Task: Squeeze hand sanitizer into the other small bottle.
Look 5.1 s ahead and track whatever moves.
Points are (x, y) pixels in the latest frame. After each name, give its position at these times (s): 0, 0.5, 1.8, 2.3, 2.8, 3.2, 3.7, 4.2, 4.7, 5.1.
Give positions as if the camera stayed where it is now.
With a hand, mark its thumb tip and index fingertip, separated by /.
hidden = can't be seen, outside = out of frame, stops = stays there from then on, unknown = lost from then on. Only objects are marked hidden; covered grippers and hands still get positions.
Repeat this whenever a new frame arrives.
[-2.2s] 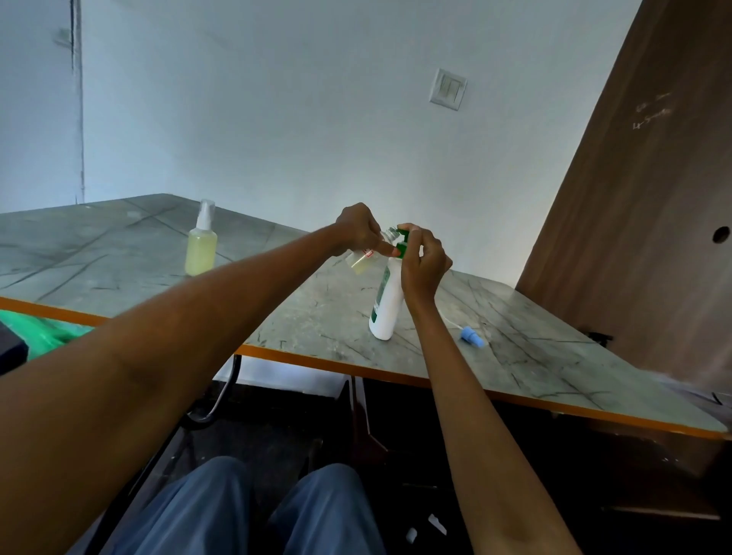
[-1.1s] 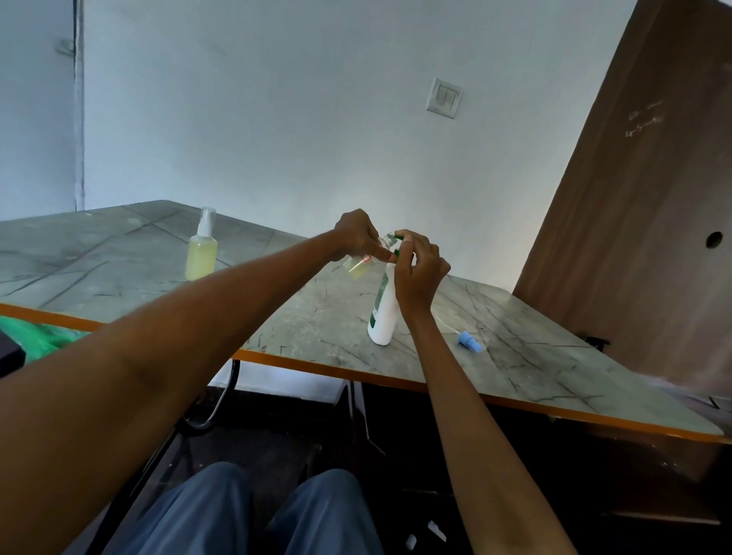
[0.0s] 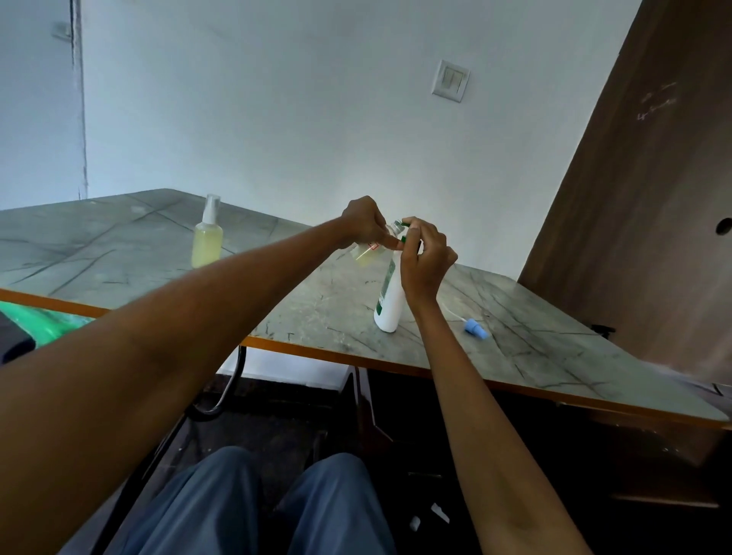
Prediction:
left hand: (405, 248)/(388, 241) (402, 247)/(386, 238) (403, 245)/(386, 238) (404, 239)/(388, 237) (407, 233)/(392, 231) (405, 239)/(387, 239) stops
right hand: (420, 229)/(401, 226) (419, 226)/(402, 223) (420, 226)/(399, 224) (428, 200)/(403, 218) (414, 223)/(401, 229) (410, 227)/(399, 242) (406, 229)/(399, 241) (411, 223)/(399, 241) (413, 222)/(402, 239) (410, 228)/(401, 241)

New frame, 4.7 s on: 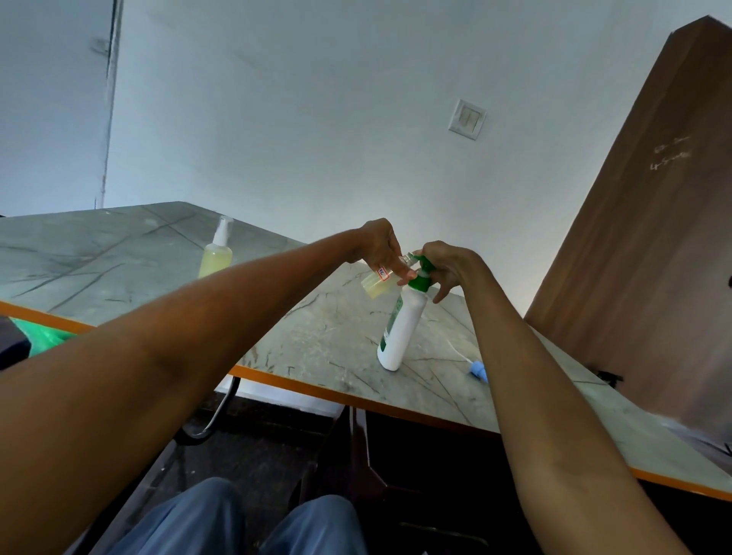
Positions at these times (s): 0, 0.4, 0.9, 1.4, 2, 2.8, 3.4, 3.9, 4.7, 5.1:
right hand: (425, 259)/(412, 274) (421, 264)/(411, 276) (418, 263)/(408, 275) (416, 262)/(409, 274) (409, 261)/(405, 272) (418, 260)/(409, 277) stops

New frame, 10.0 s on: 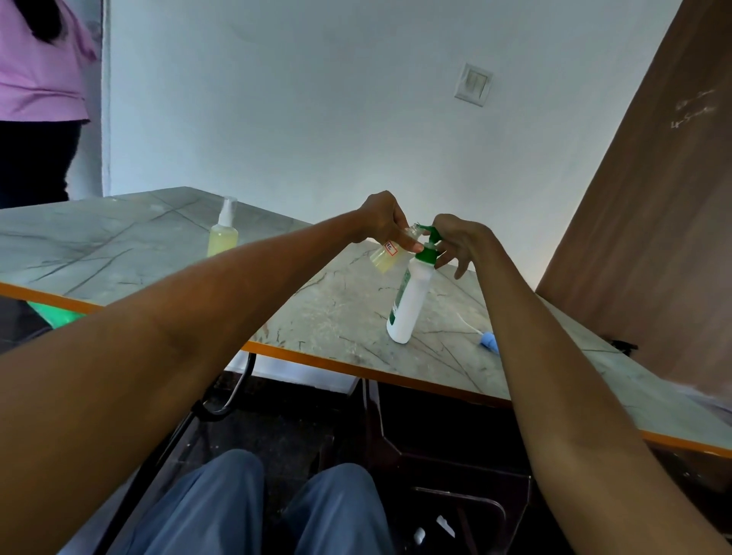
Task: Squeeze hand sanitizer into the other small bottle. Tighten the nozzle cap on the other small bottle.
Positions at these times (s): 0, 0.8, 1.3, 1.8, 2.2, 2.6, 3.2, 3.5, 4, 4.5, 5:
small clear plastic bottle: (391, 251) (390, 254) (390, 255) (392, 253) (393, 253) (391, 255) (374, 286) (364, 299) stops
left hand: (423, 244)/(408, 237) (421, 250)/(407, 243) (422, 248)/(407, 240) (423, 245)/(407, 238) (424, 245)/(408, 239) (424, 249)/(409, 242) (397, 281)/(381, 270) (387, 292)/(370, 283) (371, 306)/(356, 282) (372, 309)/(354, 287) (377, 304)/(360, 288)
right hand: (439, 232)/(426, 253) (434, 234)/(420, 254) (428, 233)/(424, 251) (435, 232)/(424, 250) (437, 233)/(422, 250) (438, 235)/(424, 255) (456, 214)/(452, 219) (467, 277)/(460, 278) (460, 288)/(453, 278) (495, 347)/(506, 343) (481, 295)/(487, 293)

